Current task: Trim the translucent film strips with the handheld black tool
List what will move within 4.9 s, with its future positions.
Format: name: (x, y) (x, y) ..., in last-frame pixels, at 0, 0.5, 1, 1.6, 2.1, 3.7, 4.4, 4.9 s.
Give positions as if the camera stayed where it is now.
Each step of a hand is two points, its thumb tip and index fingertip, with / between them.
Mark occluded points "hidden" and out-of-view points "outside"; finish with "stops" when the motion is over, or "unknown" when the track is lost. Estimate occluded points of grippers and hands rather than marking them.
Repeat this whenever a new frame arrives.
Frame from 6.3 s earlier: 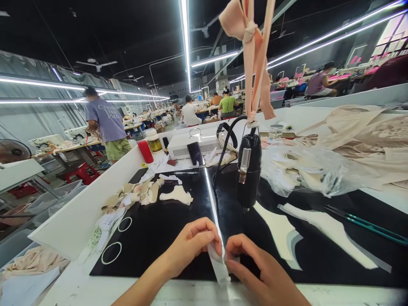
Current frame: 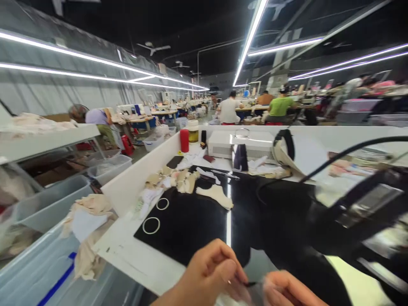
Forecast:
black handheld cutting tool: (357, 217) (357, 217) (357, 217) (357, 217) (357, 217) (357, 217) (338, 214) (340, 215)
translucent film strip: (245, 295) (272, 295) (269, 271) (265, 270) (268, 271) (289, 277) stops
left hand: (244, 264)/(241, 275) (272, 282)/(257, 283) (253, 269)/(251, 267) (259, 265)/(252, 278) (264, 268)/(263, 274) outside/(274, 281) outside/(275, 287) outside/(275, 287)

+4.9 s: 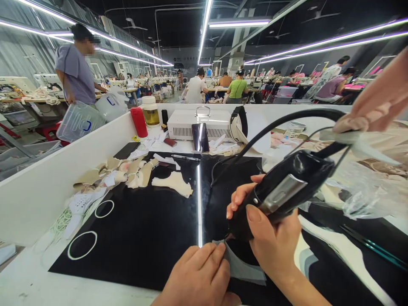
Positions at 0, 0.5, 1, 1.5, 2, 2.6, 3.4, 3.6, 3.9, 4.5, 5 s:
black handheld cutting tool: (282, 194) (277, 194) (268, 194) (393, 232) (371, 234) (373, 236) (376, 240) (377, 240) (372, 238) (376, 237) (374, 229)
left hand: (241, 290)/(226, 263) (242, 290)/(226, 262) (240, 288)/(226, 263) (237, 294)/(228, 261) (238, 295)/(231, 262) outside/(256, 273) (258, 270)/(249, 282) (256, 267)/(251, 283) (257, 259)/(253, 273) (253, 265)/(249, 281) (251, 265)/(247, 281)
right hand: (246, 199)/(253, 184) (241, 198)/(249, 183) (238, 198)/(243, 182) (337, 236)/(330, 205) (315, 237)/(318, 208) (313, 240)/(315, 216) (314, 242)/(318, 221) (309, 239)/(320, 222) (306, 237)/(320, 225) (315, 246)/(315, 226) (321, 235)/(320, 207)

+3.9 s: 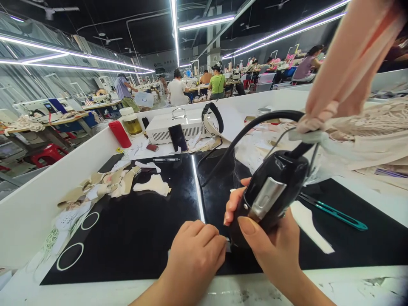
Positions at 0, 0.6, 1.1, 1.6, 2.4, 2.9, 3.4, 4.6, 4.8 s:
black handheld cutting tool: (268, 198) (271, 196) (272, 191) (271, 191) (275, 199) (252, 205) (213, 199) (220, 208) (220, 207)
left hand: (222, 237)/(221, 250) (226, 244)/(222, 258) (224, 245)/(221, 258) (227, 245)/(222, 261) (226, 247)/(224, 259) (174, 264)/(176, 252) (170, 264)/(175, 260) (164, 281)/(173, 269) (167, 275)/(171, 260)
right hand: (233, 208)/(244, 196) (237, 213)/(243, 198) (240, 204)/(249, 183) (238, 204)/(246, 184) (241, 211)/(247, 191) (225, 212)/(232, 189) (186, 217)/(195, 194) (198, 218)/(209, 195) (198, 220)/(209, 195)

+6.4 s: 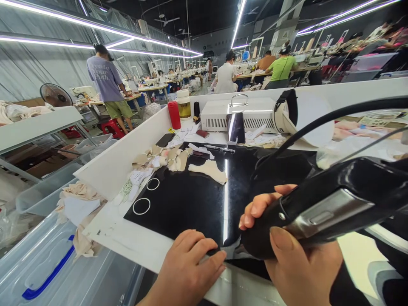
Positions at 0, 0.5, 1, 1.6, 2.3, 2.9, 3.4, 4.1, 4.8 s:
black handheld cutting tool: (322, 208) (310, 206) (312, 207) (314, 216) (341, 188) (342, 195) (372, 226) (375, 215) (356, 193)
left hand: (224, 259)/(226, 254) (222, 265)/(227, 260) (221, 265)/(227, 259) (220, 257)/(226, 251) (224, 241)/(230, 241) (242, 270)/(258, 234) (244, 273)/(259, 230) (244, 270)/(260, 259) (247, 276)/(263, 265)
right hand: (260, 218)/(278, 194) (252, 219)/(265, 193) (257, 218)/(270, 195) (257, 222)/(270, 198) (285, 203)/(302, 179) (283, 206)/(296, 183) (330, 227)/(335, 200) (331, 219)/(335, 192) (298, 197)/(306, 179)

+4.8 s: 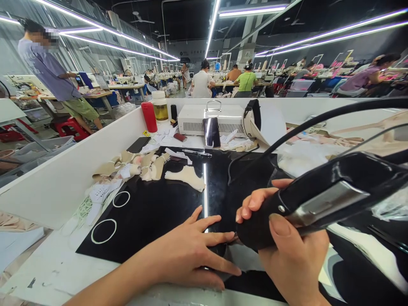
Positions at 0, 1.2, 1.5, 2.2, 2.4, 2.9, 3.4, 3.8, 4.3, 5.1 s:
black handheld cutting tool: (316, 201) (313, 224) (309, 225) (369, 214) (387, 215) (333, 197) (326, 196) (341, 210) (370, 229) (390, 237)
translucent film strip: (241, 257) (241, 257) (241, 257) (231, 247) (231, 236) (233, 244) stops
translucent film strip: (241, 257) (241, 257) (241, 257) (231, 247) (231, 236) (233, 244) stops
left hand: (227, 294)/(241, 276) (220, 291)/(246, 241) (220, 286)/(247, 242) (210, 249)/(212, 248) (200, 211)/(211, 215) (248, 284)/(241, 234) (247, 290)/(243, 234) (245, 286)/(247, 235) (246, 286)/(246, 238) (246, 283)/(244, 240)
right hand: (269, 208)/(275, 188) (270, 240)/(271, 201) (263, 234)/(267, 204) (323, 219)/(318, 191) (323, 218)/(323, 193) (286, 202)/(292, 183) (281, 200)/(290, 184) (289, 213)/(294, 194) (312, 239)/(309, 205) (318, 243)/(315, 211)

